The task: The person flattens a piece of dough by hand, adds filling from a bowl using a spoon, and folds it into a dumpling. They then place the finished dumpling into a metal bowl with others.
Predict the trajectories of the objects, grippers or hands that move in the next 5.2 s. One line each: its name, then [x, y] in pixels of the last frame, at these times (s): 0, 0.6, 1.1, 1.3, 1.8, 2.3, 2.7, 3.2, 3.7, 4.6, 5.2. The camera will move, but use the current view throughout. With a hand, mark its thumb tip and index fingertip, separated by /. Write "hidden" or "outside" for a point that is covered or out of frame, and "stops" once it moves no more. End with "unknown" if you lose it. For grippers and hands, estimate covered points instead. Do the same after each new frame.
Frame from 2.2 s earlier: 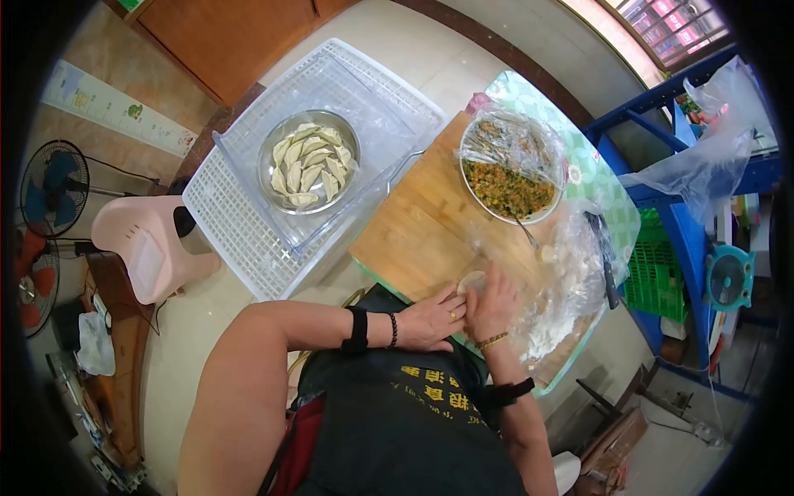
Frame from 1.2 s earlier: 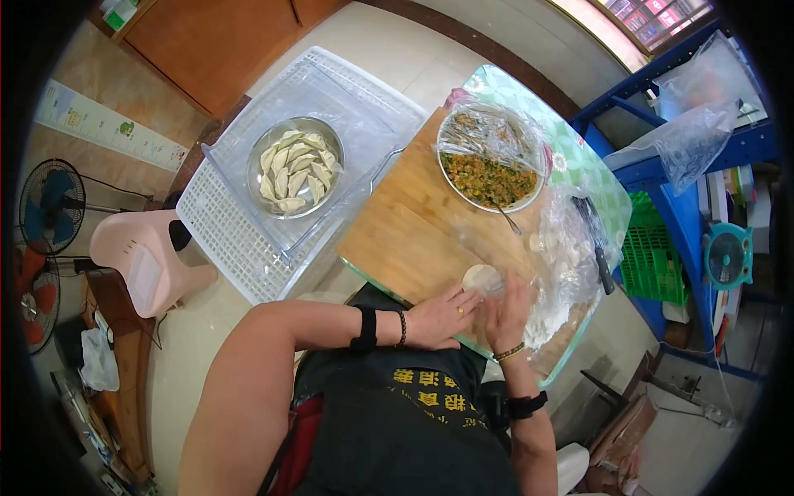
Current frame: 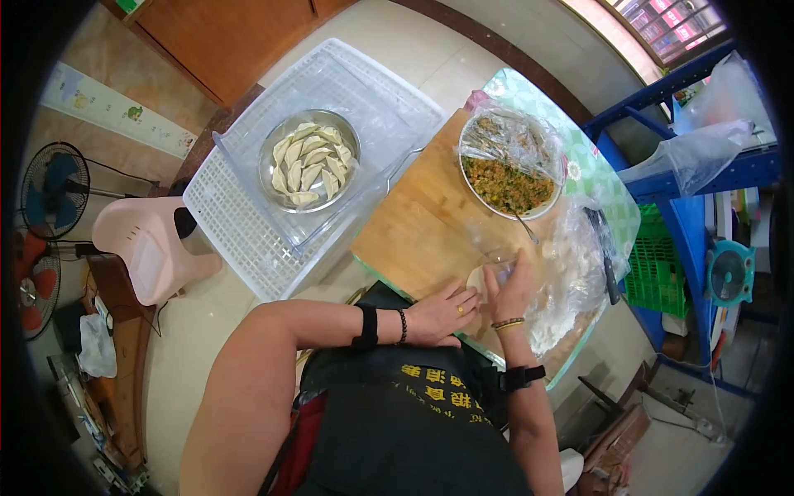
round dough wrapper: [484, 283] [478, 282] [481, 284] [482, 286] [478, 286] [469, 276] [485, 288] [478, 284] [473, 277] [477, 286] [471, 282]
left hand: [459, 345]/[475, 310] [461, 331]/[472, 298] [458, 345]/[473, 312] [462, 344]/[477, 311] [459, 340]/[475, 307] [461, 325]/[465, 288] [465, 344]/[479, 311] [462, 336]/[476, 304] [468, 324]/[473, 290] [454, 345]/[470, 316] [450, 336]/[464, 304]
right hand: [489, 270]/[524, 246] [500, 260]/[537, 244] [478, 289]/[507, 264] [507, 272]/[539, 254] [498, 263]/[534, 245] [500, 261]/[534, 248] [492, 298]/[523, 276] [492, 285]/[528, 262] [510, 274]/[540, 252] [470, 293]/[494, 266] [469, 273]/[497, 247]

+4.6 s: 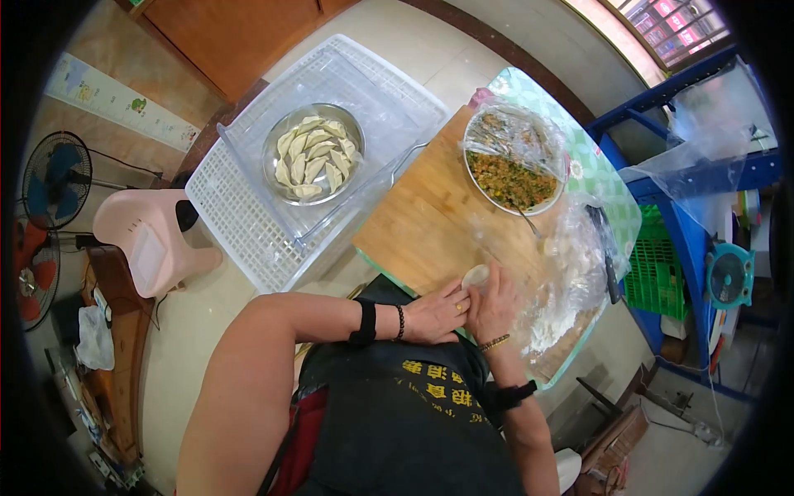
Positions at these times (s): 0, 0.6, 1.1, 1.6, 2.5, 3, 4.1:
right hand: [472, 288]/[497, 261] [472, 268]/[500, 242] [512, 289]/[544, 266] [509, 270]/[543, 253] [472, 283]/[498, 255] [478, 277]/[508, 249] [502, 275]/[537, 259]

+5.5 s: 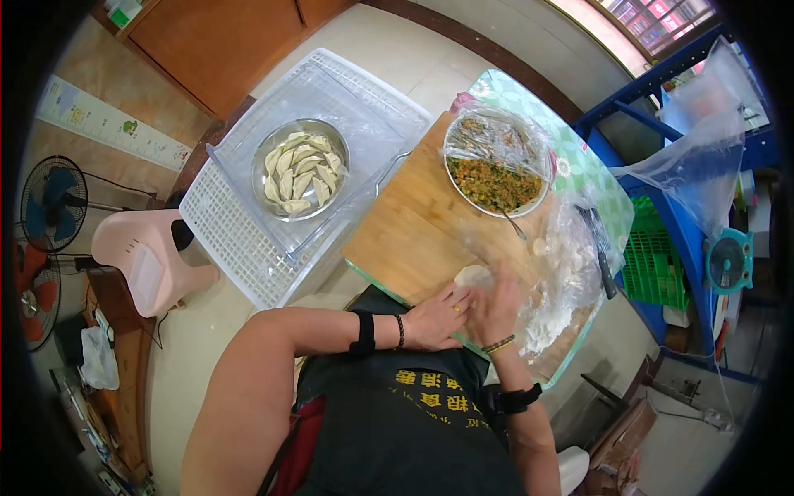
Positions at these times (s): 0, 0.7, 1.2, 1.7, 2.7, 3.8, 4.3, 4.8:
round dough wrapper: [474, 284] [465, 281] [469, 291] [463, 290] [453, 288] [471, 286] [466, 284] [463, 283]
clear glass rolling bottle: [489, 263] [482, 262] [483, 265] [493, 255] [477, 247] [481, 260] stops
left hand: [460, 343]/[471, 308] [449, 340]/[462, 306] [453, 341]/[466, 310] [454, 343]/[468, 315] [436, 343]/[449, 313] [446, 348]/[458, 315] stops
right hand: [477, 288]/[503, 260] [463, 280]/[493, 253] [482, 292]/[505, 262] [492, 272]/[524, 253] [470, 261]/[502, 239] [467, 290]/[500, 266] [462, 290]/[488, 263] [463, 289]/[485, 259]

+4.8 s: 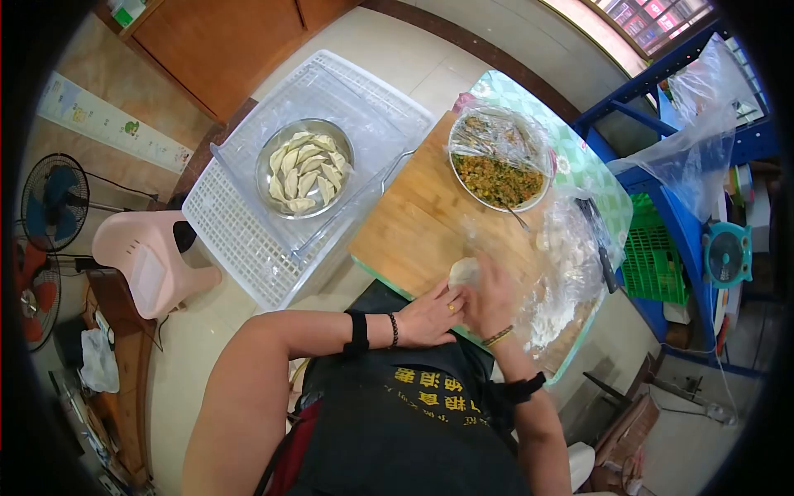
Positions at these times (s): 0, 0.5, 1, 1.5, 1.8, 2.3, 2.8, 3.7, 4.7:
round dough wrapper: [469, 278] [463, 279] [460, 275] [476, 286] [469, 284] [465, 282] [465, 280] [486, 284] [478, 272]
clear glass rolling bottle: [483, 253] [487, 255] [496, 251] [483, 251] [501, 248] [494, 252] [487, 254] [492, 252] [495, 260]
left hand: [452, 339]/[463, 308] [449, 337]/[458, 306] [452, 329]/[460, 294] [452, 345]/[468, 316] [455, 330]/[460, 303] [459, 323]/[465, 291] [451, 325]/[459, 293] [457, 333]/[474, 304] [457, 327]/[473, 295]
right hand: [469, 284]/[490, 253] [482, 278]/[510, 247] [500, 261]/[532, 243] [472, 276]/[499, 245] [505, 264]/[536, 240] [490, 262]/[524, 244] [468, 266]/[498, 241] [483, 262]/[508, 247] [481, 282]/[508, 255]

